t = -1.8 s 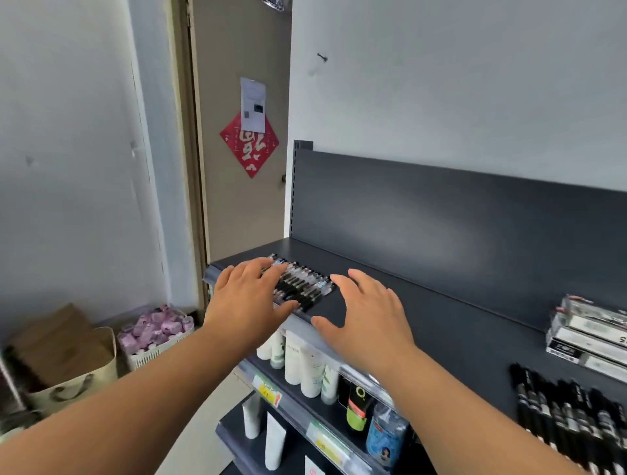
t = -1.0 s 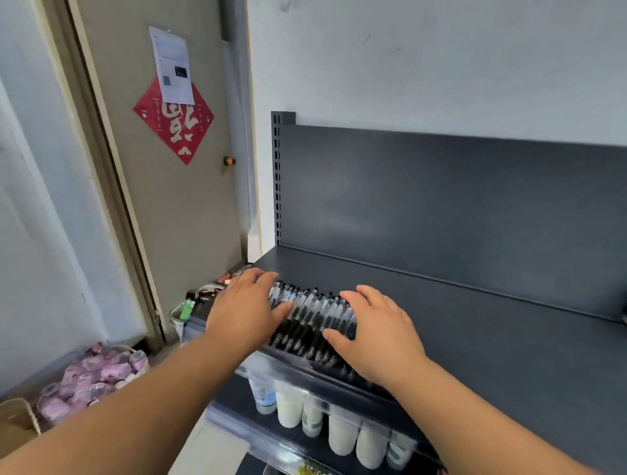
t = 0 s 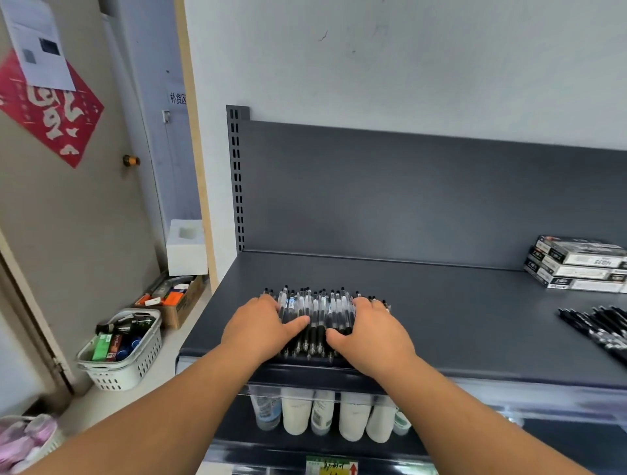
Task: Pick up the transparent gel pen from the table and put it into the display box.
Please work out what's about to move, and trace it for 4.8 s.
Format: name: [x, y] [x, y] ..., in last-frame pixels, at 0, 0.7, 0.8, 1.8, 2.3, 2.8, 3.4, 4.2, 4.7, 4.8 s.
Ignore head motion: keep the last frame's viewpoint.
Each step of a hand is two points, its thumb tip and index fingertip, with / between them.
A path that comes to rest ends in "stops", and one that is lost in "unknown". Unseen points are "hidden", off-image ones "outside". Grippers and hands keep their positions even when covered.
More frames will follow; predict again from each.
transparent gel pen with black grip: hidden [339, 305] [341, 300] [336, 307] [364, 294] [596, 338] outside outside outside outside
transparent gel pen with black grip: hidden hidden hidden [329, 307] [360, 296] [573, 332] outside outside outside outside
transparent gel pen with black grip: hidden hidden hidden [296, 302] [320, 269] [519, 291] outside outside outside outside
transparent gel pen with black grip: hidden hidden hidden [300, 296] [325, 263] [526, 285] outside outside outside outside
left hand: [308, 313]/[279, 308] [312, 315]/[289, 304] [312, 315]/[288, 306] [298, 303]/[288, 323] [317, 275]/[319, 286] [566, 295]/[543, 318] outside outside outside outside
right hand: [326, 327]/[355, 296] [337, 313]/[344, 299] [341, 313]/[343, 313] [338, 313]/[334, 285] [373, 304]/[364, 275] [588, 355]/[586, 312] outside outside outside outside

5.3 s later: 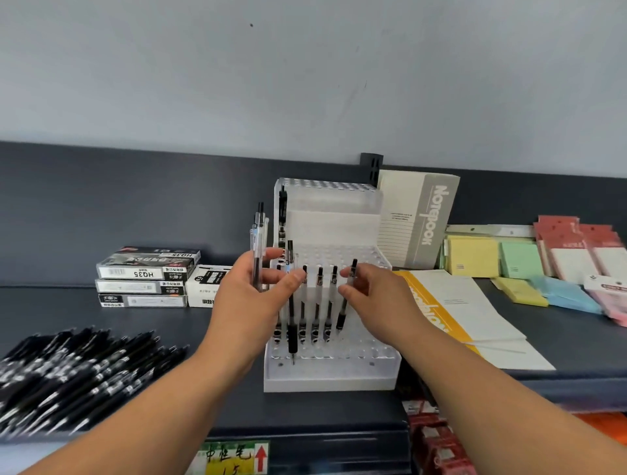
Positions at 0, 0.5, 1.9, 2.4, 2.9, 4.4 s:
transparent gel pen with black grip: [347, 297] [342, 303] [343, 314] stops
transparent gel pen with black grip: [291, 302] [295, 302] [363, 287] [353, 304] [356, 313] [356, 313]
transparent gel pen with black grip: [262, 257] [261, 256] [324, 265] [320, 268] [337, 275] [417, 283]
transparent gel pen with black grip: [257, 250] [266, 250] [318, 254] [313, 258] [330, 264] [385, 281]
left hand: [301, 267]/[284, 251] [306, 270]/[292, 263] [325, 268]/[334, 265] [323, 270]/[327, 257] [337, 278]/[343, 263] [390, 268]/[392, 260]
right hand: [340, 282]/[340, 272] [334, 294]/[345, 289] [368, 247]/[369, 258] [348, 283]/[353, 277] [342, 254]/[341, 261] [409, 265]/[406, 254]

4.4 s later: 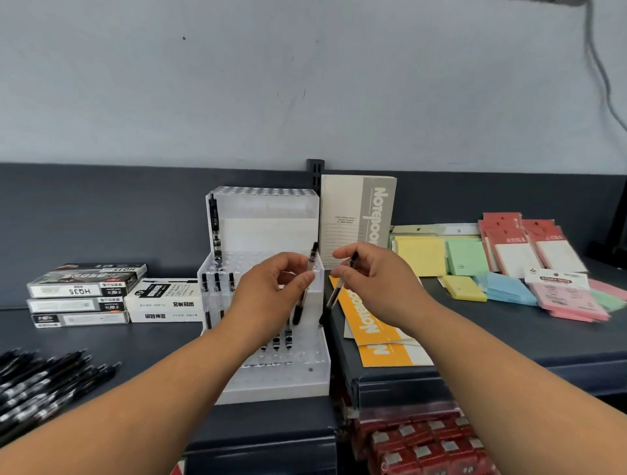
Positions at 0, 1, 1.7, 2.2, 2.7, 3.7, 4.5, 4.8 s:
transparent gel pen with black grip: [340, 284] [317, 306] [314, 310] [309, 313] stops
transparent gel pen with black grip: [305, 284] [299, 304] [301, 311] stops
left hand: [311, 271]/[313, 263] [305, 275]/[308, 259] [308, 283]/[310, 265] [249, 268]/[239, 228] outside outside outside outside
right hand: [333, 267]/[330, 255] [311, 285]/[312, 268] [310, 290]/[318, 278] [256, 263]/[268, 229] outside outside outside outside

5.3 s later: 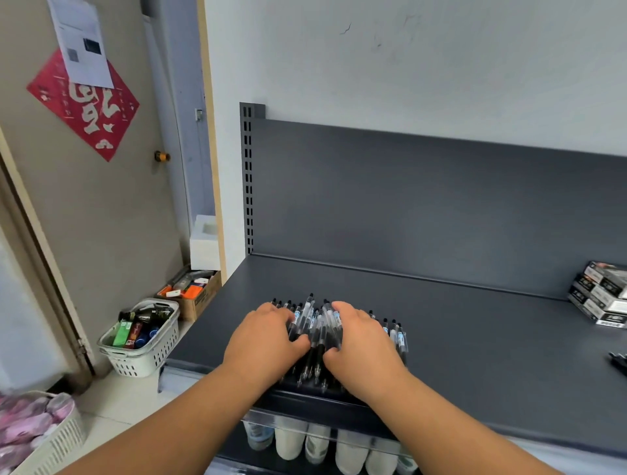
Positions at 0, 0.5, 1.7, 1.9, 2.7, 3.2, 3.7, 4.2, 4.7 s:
transparent gel pen with black grip: hidden [351, 313] [379, 295] [423, 296] outside hidden outside outside outside
transparent gel pen with black grip: hidden [344, 310] [363, 297] [403, 290] outside outside outside outside outside
transparent gel pen with black grip: hidden [309, 314] [343, 272] [386, 271] outside outside outside outside outside
transparent gel pen with black grip: hidden hidden [338, 276] [381, 275] outside outside outside outside outside
left hand: [307, 328]/[298, 308] [308, 320]/[315, 297] [338, 290]/[348, 282] [394, 284]/[398, 278] outside outside outside outside outside
right hand: [334, 344]/[331, 294] [351, 325]/[343, 291] [371, 317]/[365, 286] [406, 316]/[407, 291] outside outside outside outside outside

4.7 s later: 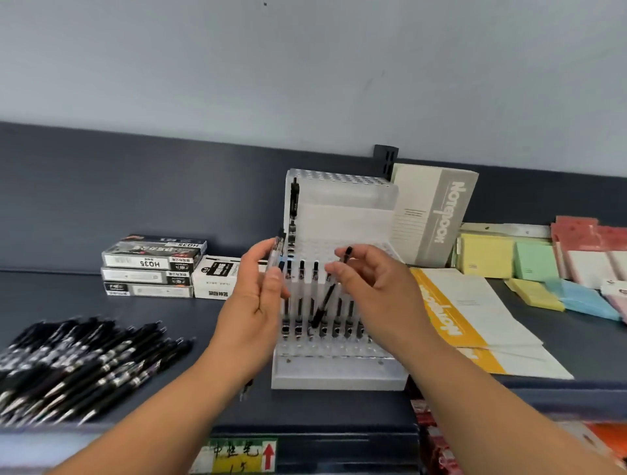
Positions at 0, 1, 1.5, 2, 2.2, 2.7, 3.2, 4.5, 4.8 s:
transparent gel pen with black grip: [330, 289] [287, 302] [281, 316] stops
transparent gel pen with black grip: [257, 353] hidden hidden [244, 321] [251, 319] [319, 281] [300, 311] hidden hidden
transparent gel pen with black grip: [277, 260] [233, 265] [244, 272] [239, 255] [244, 254] [260, 265] [251, 267] [347, 291] [358, 290]
transparent gel pen with black grip: [273, 261] [232, 268] [242, 273] [232, 253] [235, 252] [251, 262] [243, 264] [303, 282] [324, 293]
left hand: [280, 268]/[282, 238] [240, 271]/[243, 241] [253, 278]/[258, 276] [250, 265]/[261, 264] [254, 264]/[266, 257] [263, 272]/[275, 260] [256, 276]/[267, 263] [309, 275]/[320, 272] [325, 281]/[327, 270]
right hand: [331, 264]/[333, 253] [290, 278]/[296, 271] [274, 260]/[277, 264] [235, 336]/[242, 332] [243, 324]/[246, 326] [311, 274]/[313, 276] [291, 305]/[302, 311] [356, 273]/[357, 265] [365, 269]/[369, 262]

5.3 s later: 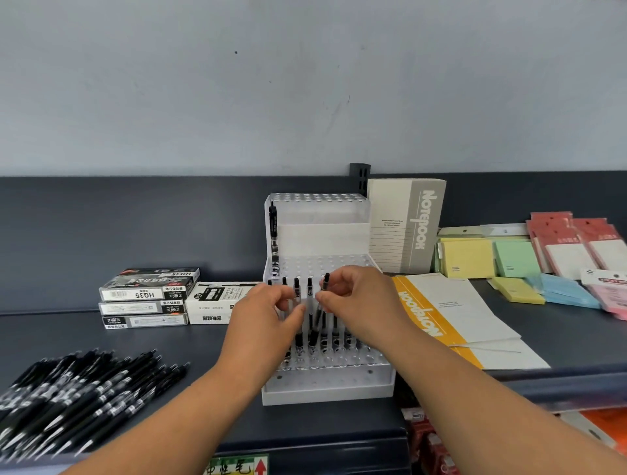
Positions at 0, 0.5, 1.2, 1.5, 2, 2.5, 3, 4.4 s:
left hand: [303, 302]/[299, 298] [303, 287]/[301, 289] [301, 282]/[299, 285] [296, 275]/[294, 271] [170, 303]/[155, 284] outside outside outside
right hand: [315, 291]/[321, 283] [305, 291]/[314, 299] [306, 299]/[307, 291] [319, 293]/[310, 273] [199, 286]/[199, 247] outside outside outside

